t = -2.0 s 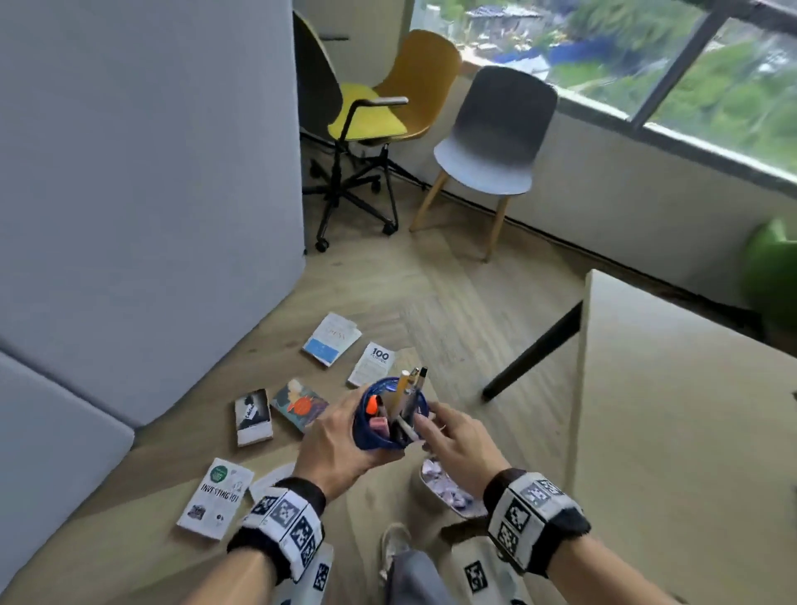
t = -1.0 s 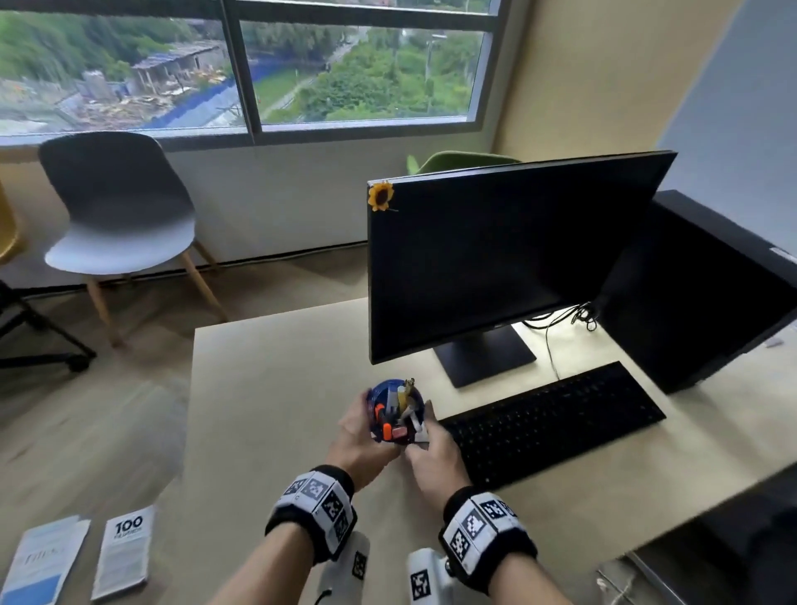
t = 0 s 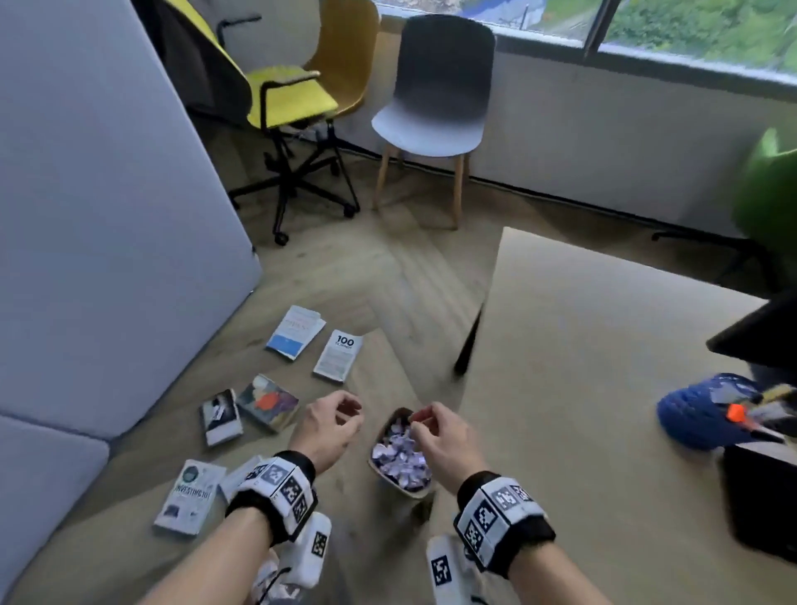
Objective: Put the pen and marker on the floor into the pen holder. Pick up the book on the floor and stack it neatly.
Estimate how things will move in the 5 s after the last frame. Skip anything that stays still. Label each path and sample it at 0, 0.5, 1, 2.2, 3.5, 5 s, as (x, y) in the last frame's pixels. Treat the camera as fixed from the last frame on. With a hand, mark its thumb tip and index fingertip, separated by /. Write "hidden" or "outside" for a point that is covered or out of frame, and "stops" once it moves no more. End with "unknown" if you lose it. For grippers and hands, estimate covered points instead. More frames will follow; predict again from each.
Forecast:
white Unfinished Business book: (240, 478) (240, 478) (241, 503) (225, 442) (229, 464) (233, 463)
blue and white stress book: (295, 332) (295, 332) (295, 332) (291, 332) (319, 391) (274, 451)
left hand: (363, 419)/(362, 414) (144, 543)/(137, 541) (228, 498)/(220, 509) (217, 440)/(206, 440) (217, 457)/(208, 455) (206, 457)/(223, 448)
right hand: (414, 428)/(411, 430) (233, 469)/(232, 468) (247, 490)/(267, 485) (282, 364)/(286, 347) (308, 416)/(320, 412) (234, 431)/(232, 430)

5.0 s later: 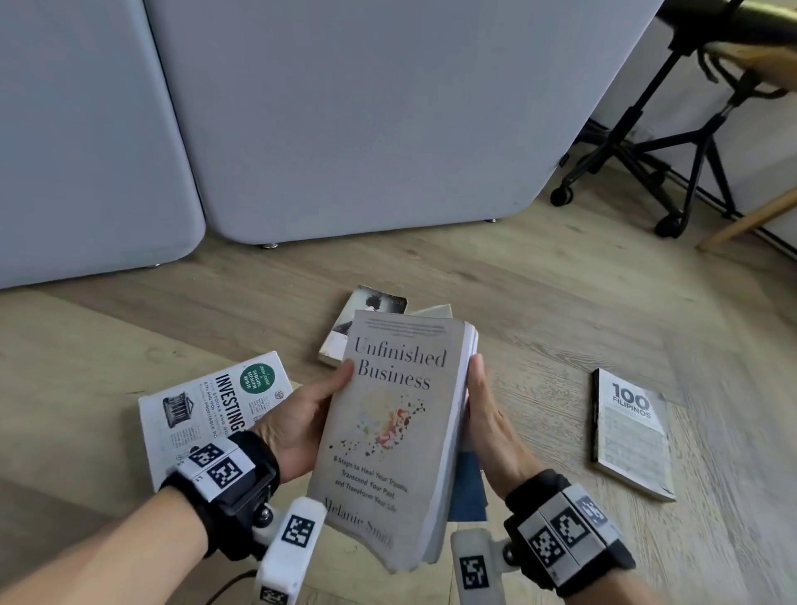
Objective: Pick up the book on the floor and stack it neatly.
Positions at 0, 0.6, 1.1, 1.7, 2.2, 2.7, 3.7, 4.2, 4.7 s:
white Unfinished Business book: (390, 430) (379, 407) (358, 446) (351, 463) (351, 462) (353, 399) stops
blue and white stress book: (466, 480) (412, 314) (366, 349) hidden hidden hidden hidden hidden hidden
colorful book with orange circle: (433, 312) (433, 312) (433, 312) (436, 407) (464, 381) (395, 452) (407, 446) (393, 454) (358, 477)
100 Filipinos book: (633, 433) (633, 433) (633, 433) (633, 433) (633, 433) (633, 433) (554, 492) (542, 487) (415, 432)
left hand: (350, 365)/(388, 379) (373, 373)/(358, 352) (356, 426)/(345, 411) (338, 422)/(332, 436) (340, 418)/(339, 429) (395, 422)/(369, 432) (400, 408)/(390, 439) (386, 406)/(354, 431) (368, 384)/(373, 411)
right hand: (473, 360)/(433, 357) (397, 453)/(412, 409) (376, 449)/(386, 426) (445, 426)/(460, 451) (480, 390)/(475, 386) (417, 477)/(437, 491) (524, 507)/(594, 520) (530, 513)/(552, 538) (435, 465)/(446, 461)

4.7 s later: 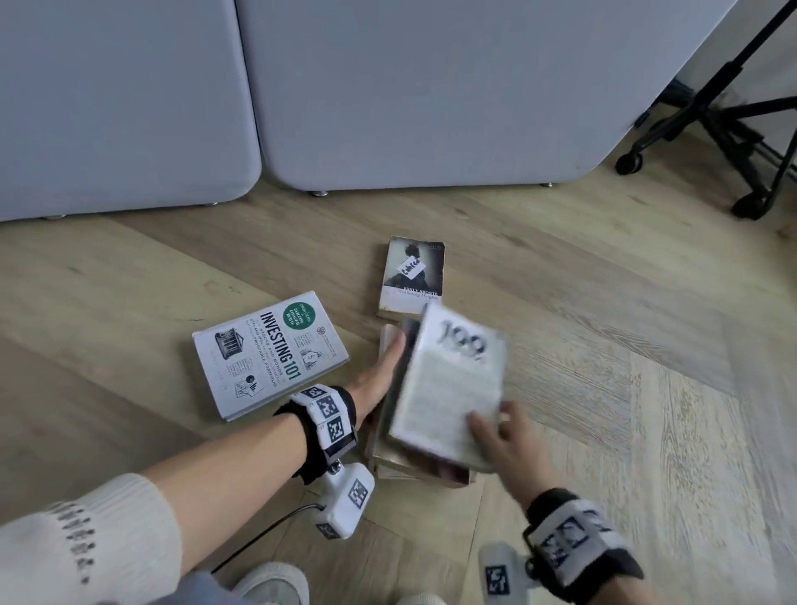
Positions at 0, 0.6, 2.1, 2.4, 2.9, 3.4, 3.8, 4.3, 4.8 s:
white Unfinished Business book: (387, 342) (387, 342) hidden hidden hidden hidden hidden hidden (455, 287)
colorful book with orange circle: (396, 418) (396, 418) hidden hidden hidden hidden hidden hidden (468, 304)
100 Filipinos book: (450, 387) (420, 394) (414, 452) (414, 452) (414, 452) (414, 452) (414, 452) (391, 437) (471, 325)
Investing 101 book: (270, 354) (274, 356) (414, 356) (415, 357) (417, 360) (416, 362) (475, 337) (471, 332) (464, 340)
dark Wuthering Heights paperback: (412, 277) (412, 277) (431, 268) (502, 310) (526, 381) (537, 320) (430, 370) (460, 416) (448, 375)
left hand: (414, 331)/(413, 361) (302, 365)/(247, 334) (411, 358)/(405, 362) (410, 363)/(399, 361) (413, 370)/(401, 365) (414, 369)/(402, 356) (432, 324)/(421, 341) (458, 382)/(451, 369) (419, 403)/(411, 272)
right hand: (472, 416)/(483, 414) (446, 423)/(446, 407) (463, 338)/(438, 308) (549, 384)/(502, 346) (514, 396)/(539, 430) (554, 339)/(569, 333) (438, 384)/(432, 386) (468, 405)/(441, 405) (462, 415)/(486, 320)

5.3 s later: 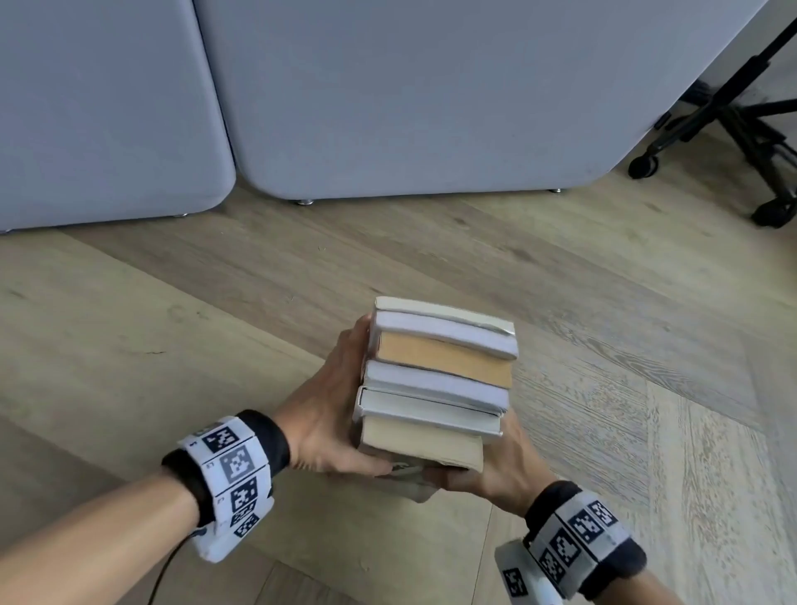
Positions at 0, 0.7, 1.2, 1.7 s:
white Unfinished Business book: (443, 333) outside hidden hidden
blue and white stress book: (445, 313) outside hidden hidden
colorful book with orange circle: (443, 359) outside hidden hidden
100 Filipinos book: (437, 385) (597, 166) hidden hidden

